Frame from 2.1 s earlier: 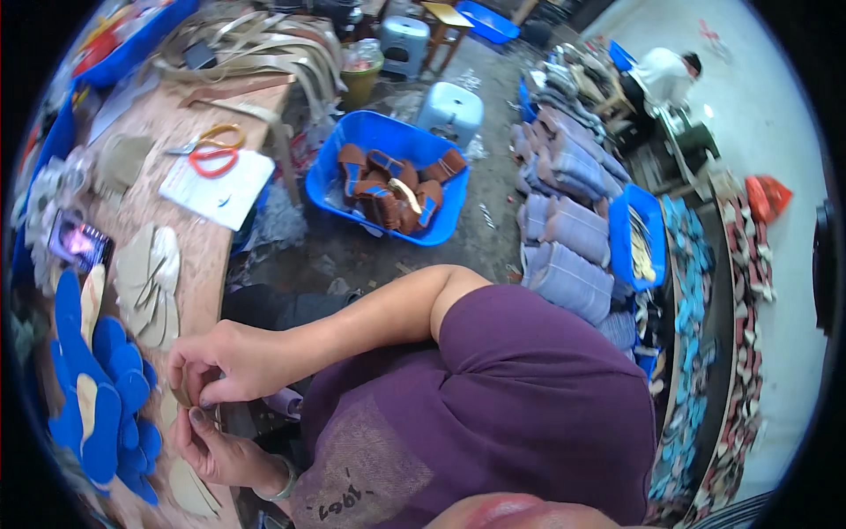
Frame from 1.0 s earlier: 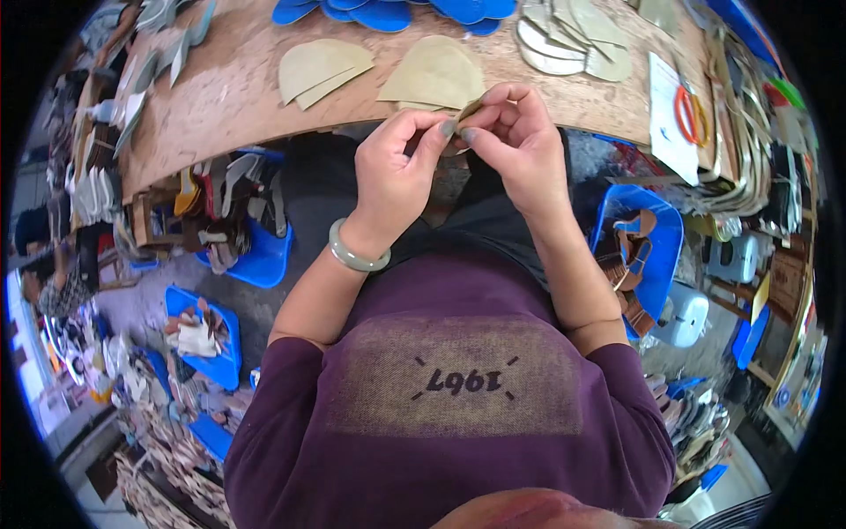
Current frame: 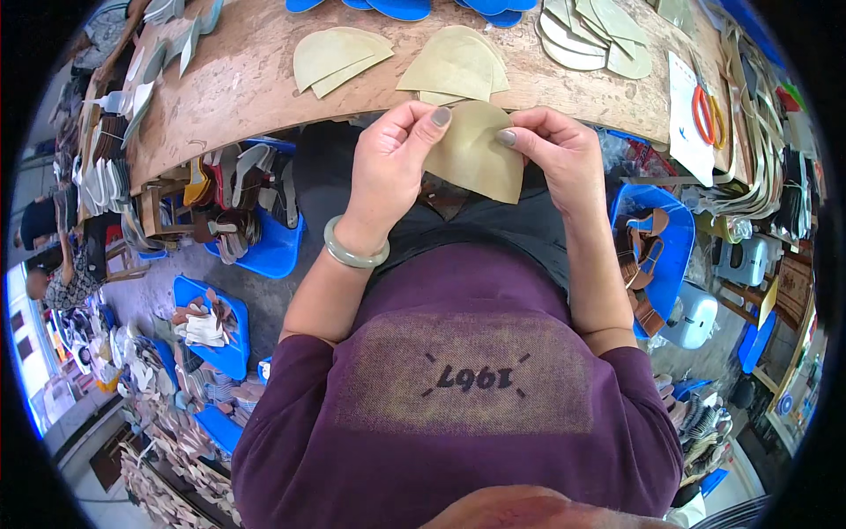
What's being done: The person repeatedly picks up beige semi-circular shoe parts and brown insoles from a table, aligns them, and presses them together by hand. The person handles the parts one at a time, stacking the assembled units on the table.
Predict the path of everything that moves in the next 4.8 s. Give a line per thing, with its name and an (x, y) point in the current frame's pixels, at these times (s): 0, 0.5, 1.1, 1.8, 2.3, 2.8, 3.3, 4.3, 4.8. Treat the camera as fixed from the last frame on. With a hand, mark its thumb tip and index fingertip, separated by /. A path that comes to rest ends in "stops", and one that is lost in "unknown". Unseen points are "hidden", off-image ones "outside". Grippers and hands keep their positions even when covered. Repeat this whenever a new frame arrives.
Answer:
beige semi-circular shoe piece with brown back: (476, 151) (472, 147) (474, 131) (475, 126) (480, 125) (473, 149) (466, 122) (436, 136) (421, 58)
beige semi-circular shoe piece with brown back: (475, 151) (471, 146) (472, 130) (473, 125) (476, 124) (467, 153) (473, 122) (440, 138) (415, 138)
left hand: (434, 109)/(451, 120) (426, 114)/(423, 109) (464, 153)/(467, 127) (462, 154)/(469, 133) (464, 158)/(469, 135) (455, 148)/(457, 137) (453, 154)/(464, 145) (409, 134)/(442, 118) (378, 132)/(408, 119)
right hand: (505, 133)/(499, 120) (514, 123)/(508, 114) (478, 137)/(474, 133) (480, 138)/(470, 133) (483, 138)/(472, 137) (477, 153)/(470, 147) (471, 153)/(481, 147) (438, 170)/(443, 148) (441, 63)/(440, 42)

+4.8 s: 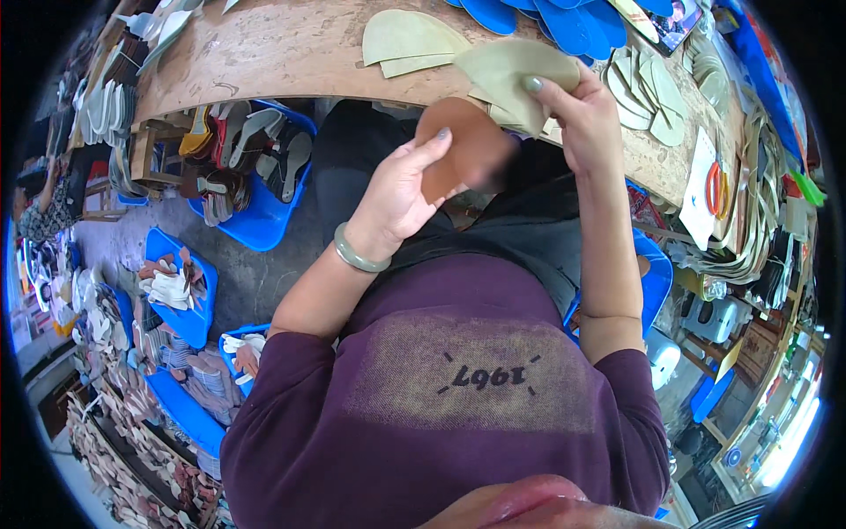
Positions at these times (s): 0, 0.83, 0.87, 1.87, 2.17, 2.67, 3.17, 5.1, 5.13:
beige semi-circular shoe piece with brown back: (516, 77) (410, 20) (408, 21) (419, 38) stops
beige semi-circular shoe piece with brown back: (463, 145) (508, 81) stops
beige semi-circular shoe piece with brown back: hidden hidden hidden (658, 85) (656, 85) (633, 83) (594, 155) (587, 197) (583, 199)
beige semi-circular shoe piece with brown back: hidden hidden hidden (657, 86) (655, 86) (632, 84) (593, 153) (586, 197) (582, 199)
left hand: (446, 131)/(473, 127) (431, 169)/(374, 96) (430, 169)/(378, 96) (555, 192)/(571, 186) (584, 164)/(599, 156) (579, 119)/(580, 94) (556, 169)/(589, 133) (579, 176)/(585, 165) (576, 169)/(579, 159)
right hand: (527, 87)/(527, 66) (426, 13)/outside (420, 10)/outside (658, 108)/(660, 96) (652, 104)/(653, 100) (629, 126)/(637, 125) (574, 172)/(573, 164) (579, 210)/(579, 223) (583, 217)/(582, 230)

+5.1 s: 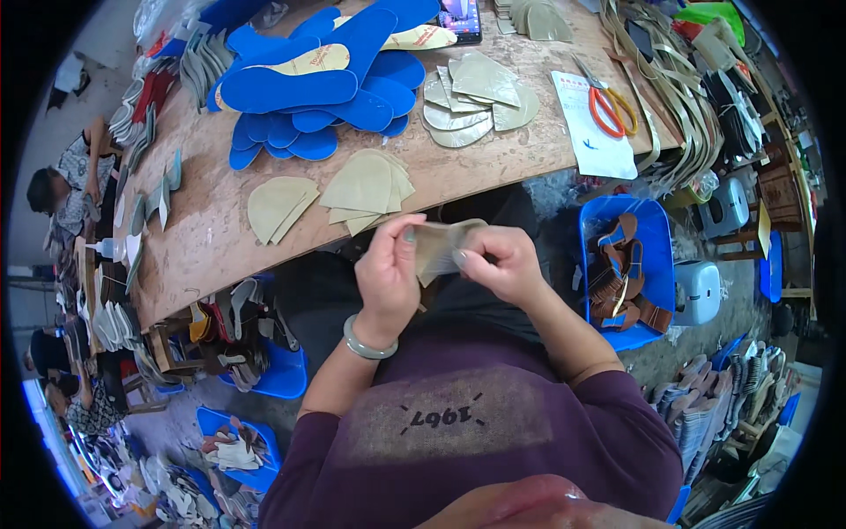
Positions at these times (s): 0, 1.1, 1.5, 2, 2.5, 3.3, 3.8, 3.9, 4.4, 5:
beige semi-circular shoe piece with brown back: (442, 247) (395, 262) (432, 214) (438, 219) (428, 218) (421, 246) (415, 241) (415, 238) (408, 258) (403, 246)
beige semi-circular shoe piece with brown back: (442, 247) (396, 262) (433, 214) (439, 219) (429, 218) (421, 246) (416, 241) (415, 238) (410, 256) (407, 246)
clear plastic film: (446, 247) (522, 227) hidden hidden hidden hidden hidden hidden hidden hidden
clear plastic film: hidden hidden hidden hidden hidden (432, 241) (434, 250) (430, 248) (451, 278) hidden
left hand: (415, 231)/(420, 218) (363, 237)/(373, 222) (401, 243)/(382, 217) (434, 261)/(431, 226) (420, 252)/(423, 221) (401, 243)/(409, 228) (396, 238)/(423, 233) (405, 241)/(422, 225) (384, 244)/(400, 226) (393, 240)/(393, 225)
right hand: (456, 259)/(469, 267) (514, 218)/(517, 219) (453, 224)/(450, 220) (441, 243)/(436, 238) (441, 242)/(432, 236) (441, 257)/(440, 253) (438, 260)/(436, 259) (434, 258)/(434, 259) (466, 281)/(487, 288) (497, 231)/(485, 210)

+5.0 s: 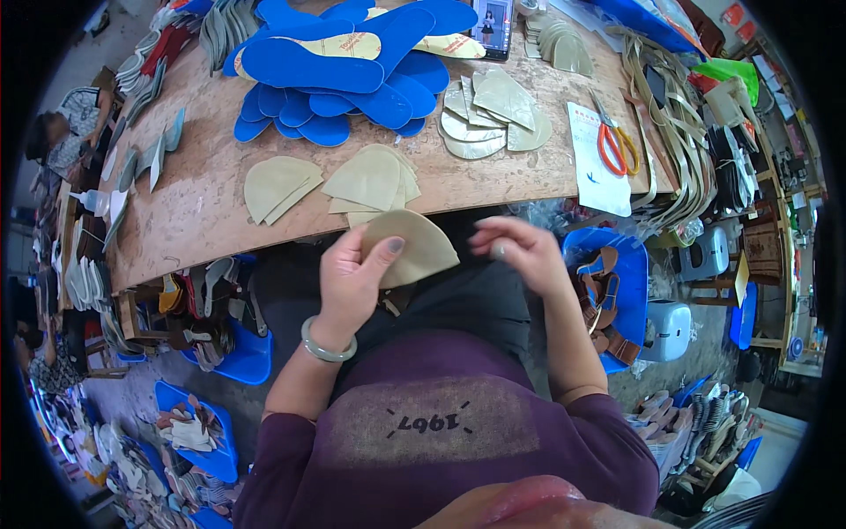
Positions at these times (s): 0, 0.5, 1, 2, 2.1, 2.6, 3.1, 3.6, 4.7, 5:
beige semi-circular shoe piece with brown back: (411, 247) (424, 232) (410, 230) (409, 238) (412, 239) (408, 240) (262, 147) (274, 183) stops
beige semi-circular shoe piece with brown back: (411, 247) (420, 232) (406, 232) (405, 239) (408, 239) (371, 254) (259, 274) (345, 162) (380, 176) (380, 176)
glossy beige semi-circular shoe piece: (504, 97) (504, 97) (504, 97) (504, 97) (504, 97) (504, 97) (504, 97) (504, 97) (440, 194) (440, 195)
left hand: (398, 240)/(399, 224) (407, 260)/(406, 231) (396, 246)/(406, 223) (391, 240)/(392, 232) (395, 245)/(394, 234) (361, 249)/(366, 243) (238, 279)/(235, 267) (340, 209)/(336, 181) (406, 211)/(415, 183) (421, 227)/(427, 193)
right hand: (496, 247)/(487, 224) (416, 262)/(418, 247) (416, 234)/(417, 228) (410, 253)/(408, 239) (411, 251)/(408, 240) (420, 235)/(420, 231) (289, 175)/(283, 166) (479, 131)/(479, 117) (428, 225)/(436, 211) (431, 208)/(435, 209)

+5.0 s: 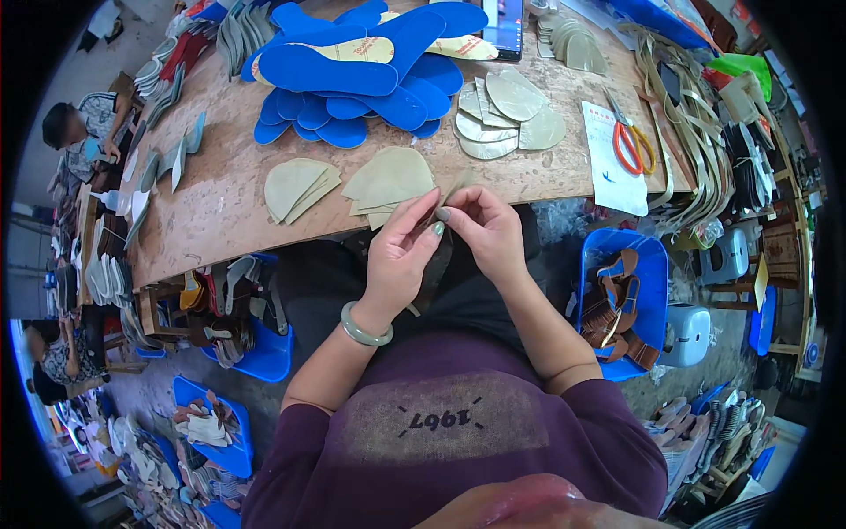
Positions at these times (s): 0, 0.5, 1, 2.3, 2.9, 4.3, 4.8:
glossy beige semi-circular shoe piece: (453, 196) (459, 192) (458, 194) (472, 174) (476, 182) (470, 209) (482, 204)
left hand: (433, 227)/(438, 193) (435, 228)/(454, 204) (440, 232)/(455, 203) (452, 201)/(461, 176) (457, 212)/(467, 185) (472, 221)/(461, 179) (472, 230)/(473, 175)
right hand: (443, 208)/(447, 209) (458, 225)/(451, 219) (463, 224)/(456, 220) (478, 190)/(467, 183) (481, 198)/(473, 192) (483, 199)/(487, 193) (474, 213)/(476, 209)

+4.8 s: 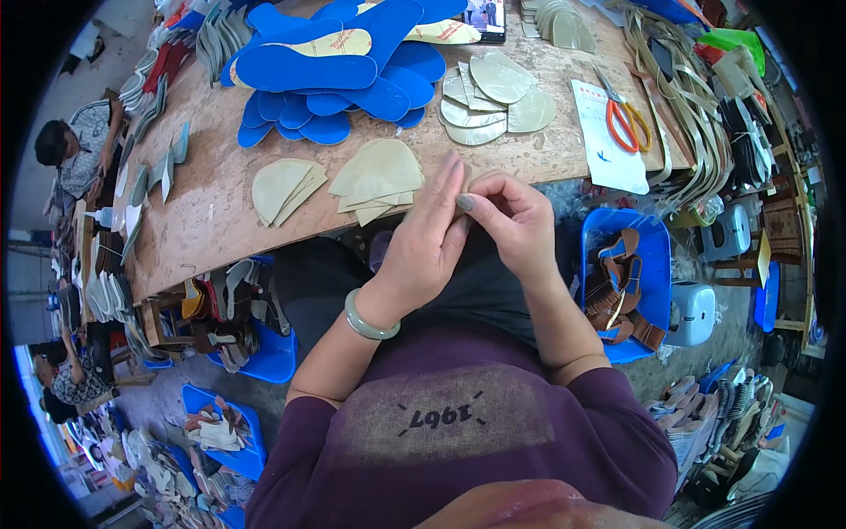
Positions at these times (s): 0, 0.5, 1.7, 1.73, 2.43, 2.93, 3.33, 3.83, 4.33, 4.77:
glossy beige semi-circular shoe piece: (473, 192) (456, 179) (452, 196) (451, 196) (467, 211) (438, 224) (425, 218) (431, 235) (421, 240) (425, 217)
clear plastic film: hidden hidden (458, 208) (458, 207) (463, 225) (451, 216) (501, 225) (554, 205) hidden hidden
left hand: (463, 220)/(460, 162) (433, 208)/(436, 181) (430, 191)/(442, 185) (430, 190)/(443, 185) (457, 226)/(467, 192) (431, 204)/(451, 200) (374, 176)/(411, 166) (423, 210)/(417, 202) (406, 220)/(415, 219) (430, 232)/(430, 229)
right hand: (464, 202)/(466, 198) (450, 200)/(450, 197) (463, 210)/(461, 207) (463, 209)/(461, 207) (464, 218)/(475, 226) (453, 231)/(472, 239) (547, 233)/(544, 242) (534, 211)/(542, 212) (419, 248)/(432, 234) (449, 235)/(435, 216)

